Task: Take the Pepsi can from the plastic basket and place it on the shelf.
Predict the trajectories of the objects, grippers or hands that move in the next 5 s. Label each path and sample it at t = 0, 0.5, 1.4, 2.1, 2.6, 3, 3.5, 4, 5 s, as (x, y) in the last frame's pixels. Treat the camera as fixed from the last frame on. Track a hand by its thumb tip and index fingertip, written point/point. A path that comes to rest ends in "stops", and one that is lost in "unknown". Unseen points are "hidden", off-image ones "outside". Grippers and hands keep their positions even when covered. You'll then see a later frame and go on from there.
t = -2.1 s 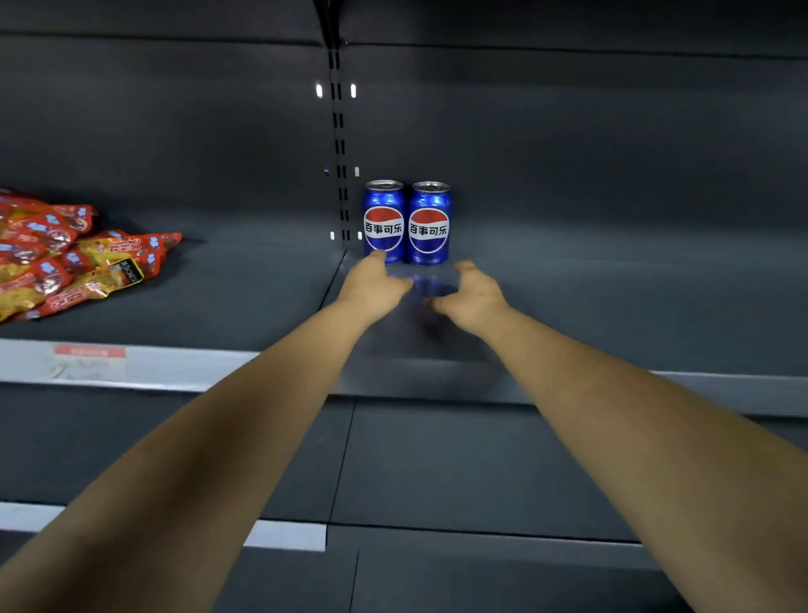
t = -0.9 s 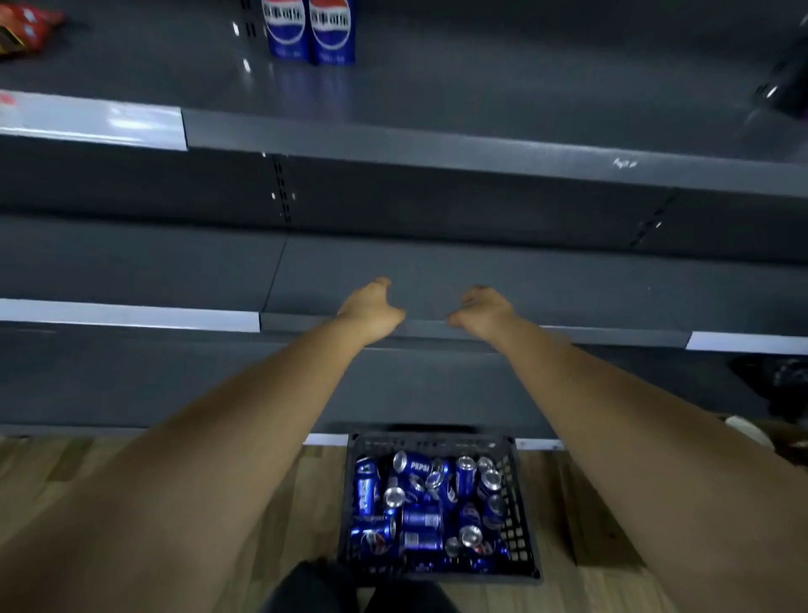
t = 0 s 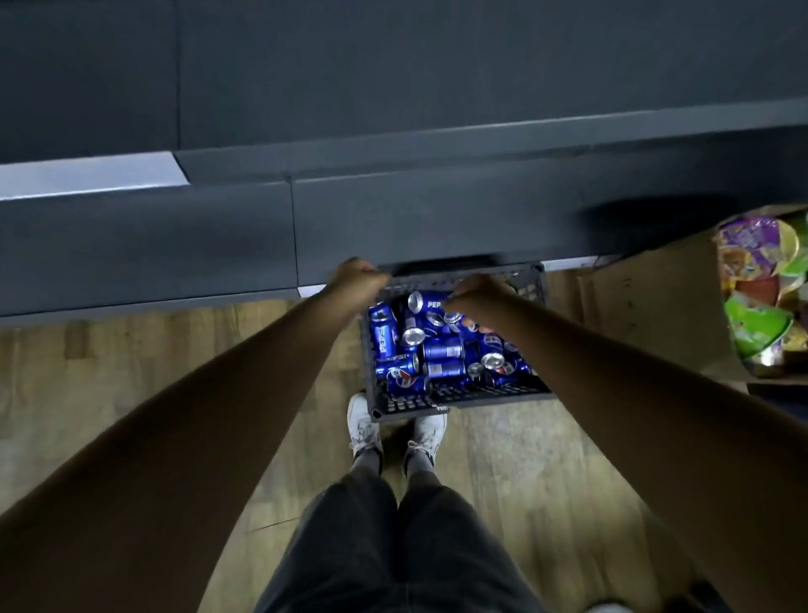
blue Pepsi can: (404, 379) (404, 379) (404, 379) (404, 379) (398, 377) (396, 376) (406, 363) (415, 325) outside
left hand: (386, 280)/(384, 285) (375, 363)/(377, 373) (360, 377)/(364, 379) (351, 378)/(351, 381) (363, 377)/(370, 379) (350, 378)/(353, 380) (360, 377)/(364, 381) (378, 360)/(376, 351) (536, 101)/outside
right hand: (441, 307)/(450, 311) (454, 391)/(456, 389) (427, 376)/(428, 377) (420, 391)/(416, 372) (404, 401)/(408, 374) (399, 394)/(406, 363) (416, 375)/(421, 337) (411, 344)/(423, 306) outside

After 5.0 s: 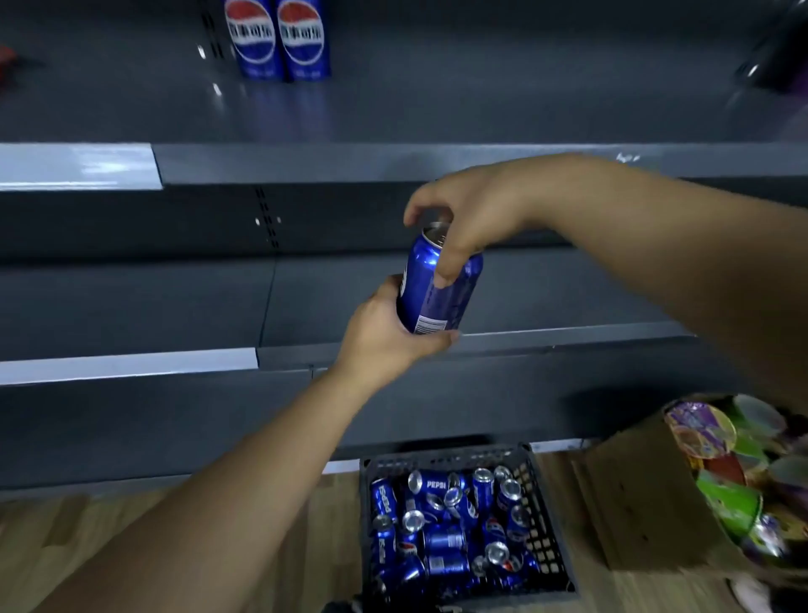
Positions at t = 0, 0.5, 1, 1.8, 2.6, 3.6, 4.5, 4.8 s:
blue Pepsi can: (438, 283) (434, 159) (425, 119) (413, 78) (422, 72) (391, 40) (351, 37) (357, 36)
left hand: (460, 335)/(423, 289) (460, 222)/(448, 189) (425, 191)/(438, 136) (441, 144)/(433, 127) (487, 176)/(426, 114) (357, 139)/(338, 86) (292, 67)/(299, 66) (312, 75)/(322, 81)
right hand: (432, 281)/(399, 225) (404, 88)/(410, 34) (387, 31)/(378, 44) outside outside (355, 88)/(383, 61) (330, 72)/(357, 52) (338, 72)/(385, 42)

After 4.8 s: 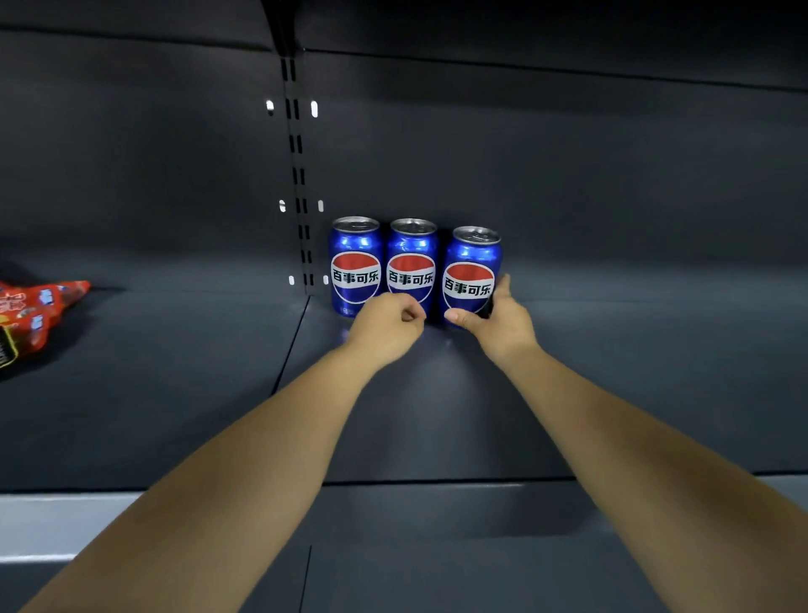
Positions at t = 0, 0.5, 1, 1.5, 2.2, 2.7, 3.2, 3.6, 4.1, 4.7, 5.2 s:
left hand: (417, 315)/(425, 318) (418, 318)/(426, 321) (420, 325)/(426, 329) (498, 376)/(504, 375) outside outside outside outside outside outside outside
right hand: (446, 311)/(495, 274) (448, 300)/(506, 267) (453, 329)/(512, 274) (569, 397)/(586, 301) outside outside outside outside outside outside unknown

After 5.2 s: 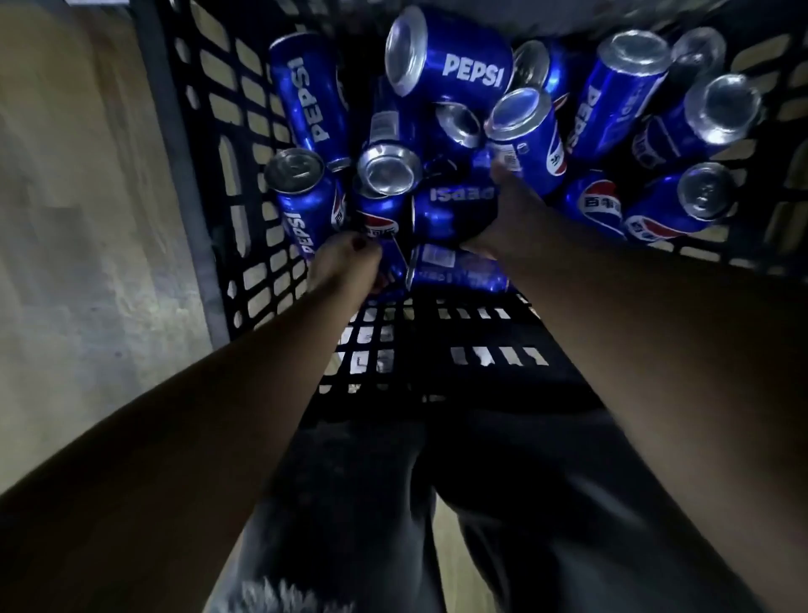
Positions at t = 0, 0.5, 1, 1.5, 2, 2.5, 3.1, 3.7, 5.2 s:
blue Pepsi can: (462, 217) (458, 220) (476, 283) hidden hidden hidden hidden hidden hidden
left hand: (376, 243)/(386, 256) (370, 231)/(378, 232) (364, 336)/(373, 336) unknown

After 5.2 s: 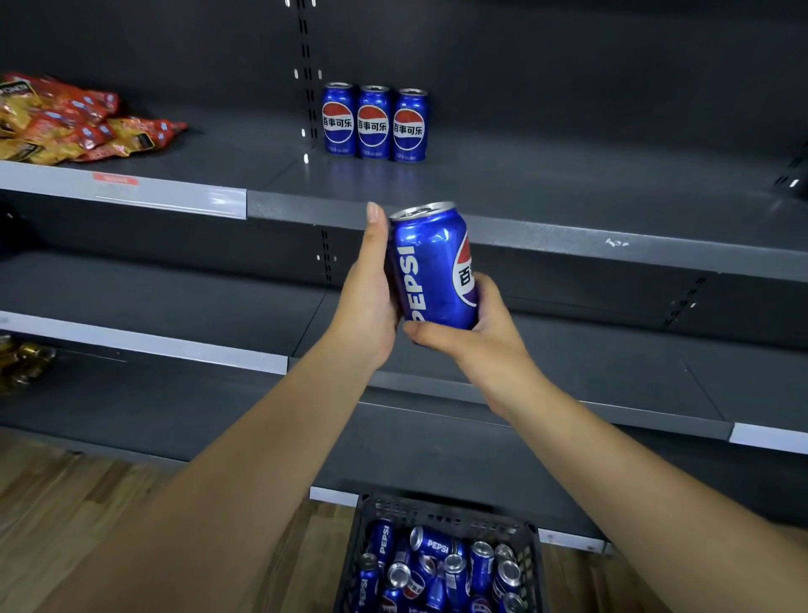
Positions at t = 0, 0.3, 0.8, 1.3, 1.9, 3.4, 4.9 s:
blue Pepsi can: (433, 270) (424, 274) (395, 306) (415, 294) (452, 174) (474, 166) (472, 160)
left hand: (380, 202)/(443, 230) (390, 200)/(448, 242) (379, 226)/(442, 271) (396, 223)/(459, 257) (373, 162)/(390, 163) (414, 150)/(419, 154) (411, 147)/(414, 151)
right hand: (401, 328)/(436, 279) (392, 335)/(431, 281) (419, 388)/(412, 330) (426, 375)/(426, 300) (406, 192)/(432, 152) (431, 161)/(461, 155) (440, 159)/(460, 164)

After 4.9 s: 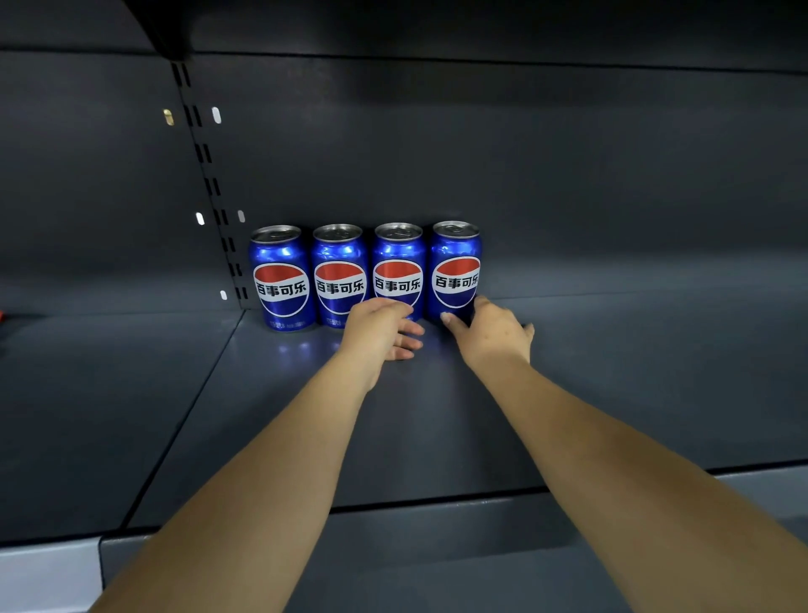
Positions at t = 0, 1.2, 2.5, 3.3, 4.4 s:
blue Pepsi can: (454, 270) (427, 263) (427, 263) hidden hidden
left hand: (407, 307)/(411, 311) (512, 422)/(502, 419) outside outside outside
right hand: (447, 310)/(471, 307) (599, 417)/(605, 381) outside outside outside

